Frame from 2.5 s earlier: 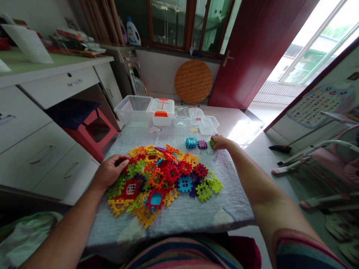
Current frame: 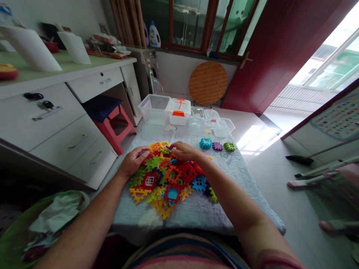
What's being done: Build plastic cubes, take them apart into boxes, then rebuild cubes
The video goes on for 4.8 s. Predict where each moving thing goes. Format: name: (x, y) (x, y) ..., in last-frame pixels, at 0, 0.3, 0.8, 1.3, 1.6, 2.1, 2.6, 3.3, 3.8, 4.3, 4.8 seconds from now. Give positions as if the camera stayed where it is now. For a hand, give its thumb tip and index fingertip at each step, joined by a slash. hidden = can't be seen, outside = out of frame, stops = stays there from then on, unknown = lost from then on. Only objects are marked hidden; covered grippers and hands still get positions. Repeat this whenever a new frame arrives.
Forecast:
red window tile: hidden hidden hidden (213, 165) (226, 163) (204, 164) (204, 164) (204, 164) (204, 164) (198, 154) (201, 158)
yellow square tile: hidden hidden hidden hidden (206, 162) (206, 162) (206, 160) (218, 158) (219, 160) stops
right hand: (172, 151)/(169, 150) (191, 151)/(184, 150) (207, 163)/(204, 158) (203, 167)/(204, 157) (215, 164)/(217, 155) (204, 165)/(205, 153) (205, 166)/(202, 165) (219, 157)/(219, 151) (220, 156)/(219, 151) (196, 154)/(194, 155) (200, 154)/(198, 153)

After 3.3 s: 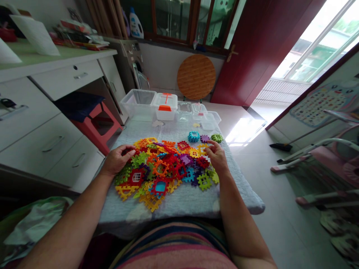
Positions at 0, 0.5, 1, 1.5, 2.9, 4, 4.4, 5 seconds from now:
red window tile: (183, 146) (183, 146) (182, 147) (183, 150) (180, 156) (180, 156) hidden hidden
yellow square tile: (204, 149) (206, 151) (207, 152) (207, 152) (207, 152) (207, 152) (189, 135) (181, 138)
yellow square tile: (194, 152) (194, 152) hidden hidden (212, 147) (207, 151) (189, 134) (181, 138)
right hand: (205, 148)/(206, 142) (207, 147)/(206, 143) (184, 148)/(182, 148) (186, 147)/(185, 146) (212, 145)/(211, 142) (207, 157)/(206, 149) (188, 140)/(187, 131) (182, 144)/(182, 138)

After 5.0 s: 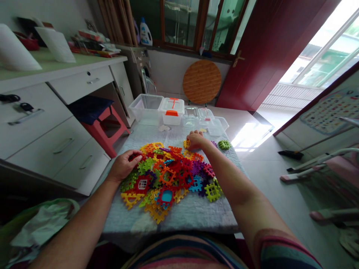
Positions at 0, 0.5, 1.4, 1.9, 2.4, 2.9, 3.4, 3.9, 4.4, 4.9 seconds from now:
purple window tile: (165, 150) (165, 150) (165, 150) (166, 150) (176, 148) (213, 156) (214, 158) (215, 159) stops
purple square tile: (197, 167) (197, 167) (197, 167) (197, 167) (197, 167) (197, 167) (202, 166) (199, 165) (222, 155) (217, 159)
right hand: (188, 150)/(188, 143) (183, 144)/(178, 141) (187, 148)/(181, 149) (164, 155)/(162, 153) (174, 157)/(171, 139) (207, 162)/(211, 153) (198, 171)/(198, 162) (202, 163)/(198, 164) (225, 151)/(224, 150) (218, 164)/(213, 154)

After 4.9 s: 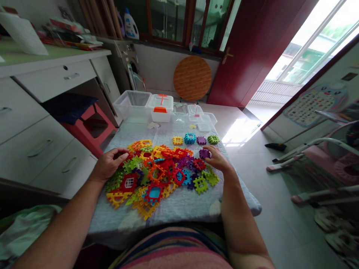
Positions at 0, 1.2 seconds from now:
purple window tile: (204, 155) (202, 138)
purple square tile: (205, 153) (202, 137)
right hand: (206, 158)/(202, 149) (204, 144)/(200, 136)

